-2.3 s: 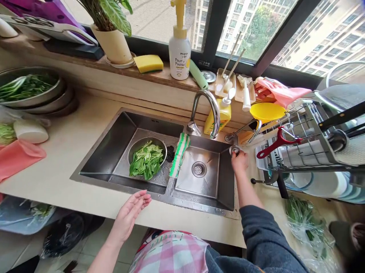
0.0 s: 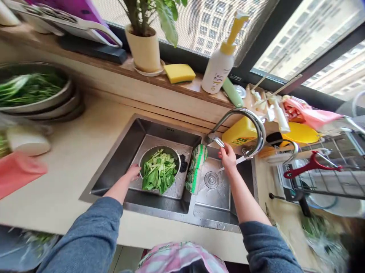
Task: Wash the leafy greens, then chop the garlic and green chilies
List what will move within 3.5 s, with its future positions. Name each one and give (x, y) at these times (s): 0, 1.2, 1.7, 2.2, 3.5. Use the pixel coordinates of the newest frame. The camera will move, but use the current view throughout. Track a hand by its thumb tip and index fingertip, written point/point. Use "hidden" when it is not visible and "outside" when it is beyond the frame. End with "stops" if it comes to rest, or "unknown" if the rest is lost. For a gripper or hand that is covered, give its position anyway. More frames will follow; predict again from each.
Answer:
steel colander bowl: (160, 166) (220, 176) (231, 181) (231, 186) hidden
bunch of leafy greens: (159, 171) (238, 198) (265, 214) stops
left hand: (147, 164)/(144, 164) (213, 186)/(206, 166) (238, 188)/(237, 179) (240, 158)/(239, 157) unknown
right hand: (222, 149)/(222, 144) (235, 192)/(232, 181) (245, 176)/(236, 176) (254, 190)/(244, 188) (214, 179)/(210, 167)

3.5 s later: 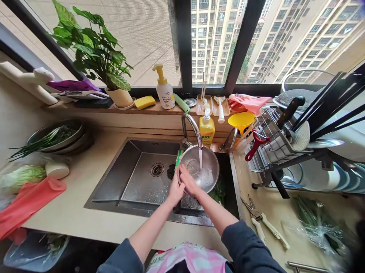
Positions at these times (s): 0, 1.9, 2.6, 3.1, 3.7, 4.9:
bunch of leafy greens: (218, 191) (202, 181) (202, 180) (204, 181) (206, 183) (198, 190)
right hand: (183, 175)/(181, 166) (205, 189)/(207, 192) (210, 199)/(212, 199) (199, 201)/(203, 199) (210, 193)/(209, 194) unknown

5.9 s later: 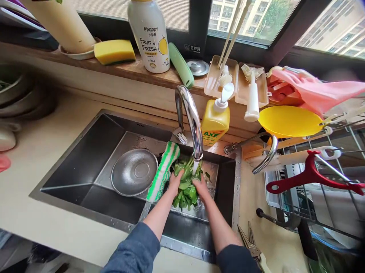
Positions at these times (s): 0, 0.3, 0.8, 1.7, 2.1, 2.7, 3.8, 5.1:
bunch of leafy greens: (188, 184) (190, 187) (188, 188) (192, 190) (191, 189) stops
left hand: (186, 171)/(183, 169) (185, 173)/(181, 172) (182, 176)/(177, 174) (192, 186)/(193, 175) (188, 185)/(190, 174) (170, 216)/(177, 206) (169, 216)/(177, 208) (169, 216)/(176, 208)
right hand: (194, 177)/(199, 170) (196, 174)/(208, 168) (195, 181)/(202, 172) (201, 179)/(205, 171) (193, 181)/(198, 173) (189, 180)/(195, 170) (186, 182)/(191, 172) (195, 185)/(199, 178)

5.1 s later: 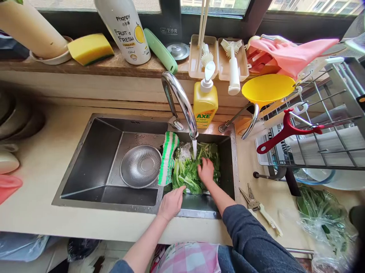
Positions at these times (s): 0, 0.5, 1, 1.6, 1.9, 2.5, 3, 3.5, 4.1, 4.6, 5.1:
bunch of leafy greens: (194, 171) (197, 170) (194, 171) (194, 169) (194, 168) (192, 169) (193, 169) (193, 171) (194, 168) (197, 171) (181, 203)
cream-handled kitchen shears: (258, 209) (258, 209) (258, 209) (258, 209) (258, 209) (258, 209) (258, 209) (258, 209) (258, 209) (254, 208) (200, 159)
left hand: (181, 194)/(185, 187) (180, 194)/(185, 187) (181, 194)/(185, 187) (180, 194)/(185, 187) (180, 194)/(185, 187) (180, 194)/(185, 187) (180, 195)/(185, 187) (180, 194)/(185, 187) (197, 179)/(200, 167) (202, 168)/(204, 161) (192, 153)/(194, 157)
right hand: (199, 167)/(201, 160) (185, 176)/(185, 164) (195, 165)/(198, 157) (194, 166)/(194, 157) (190, 170)/(190, 161) (191, 170)/(191, 161) (195, 163)/(199, 154) (199, 164)/(200, 158) (205, 174)/(204, 168) (255, 226)/(272, 214) (206, 174)/(214, 165)

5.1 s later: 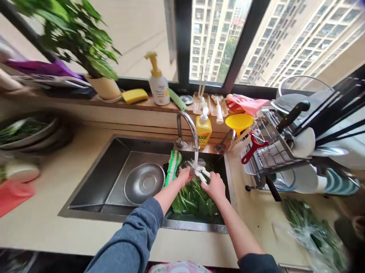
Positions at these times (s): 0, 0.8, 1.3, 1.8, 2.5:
cream-handled kitchen shears: (199, 171) (186, 172) (186, 178) (200, 195) (204, 188)
left hand: (192, 167)/(194, 171) (191, 182)/(188, 172) (190, 192)/(188, 179) (196, 197)/(198, 196) (202, 195)/(200, 194)
right hand: (205, 184)/(210, 176) (200, 166)/(195, 175) (188, 181)/(187, 171) (197, 199)/(195, 188) (199, 201)/(200, 188)

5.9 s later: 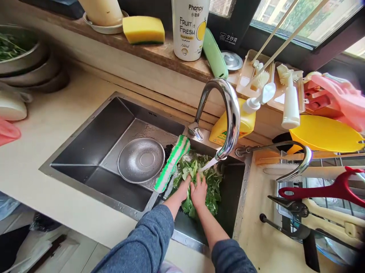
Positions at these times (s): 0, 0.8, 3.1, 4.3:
left hand: (193, 174)/(192, 177) (194, 170)/(191, 171) (193, 169)/(190, 170) (196, 168)/(197, 160)
right hand: (194, 181)/(199, 173) (202, 176)/(207, 171) (199, 174)/(204, 168) (205, 167)/(209, 161)

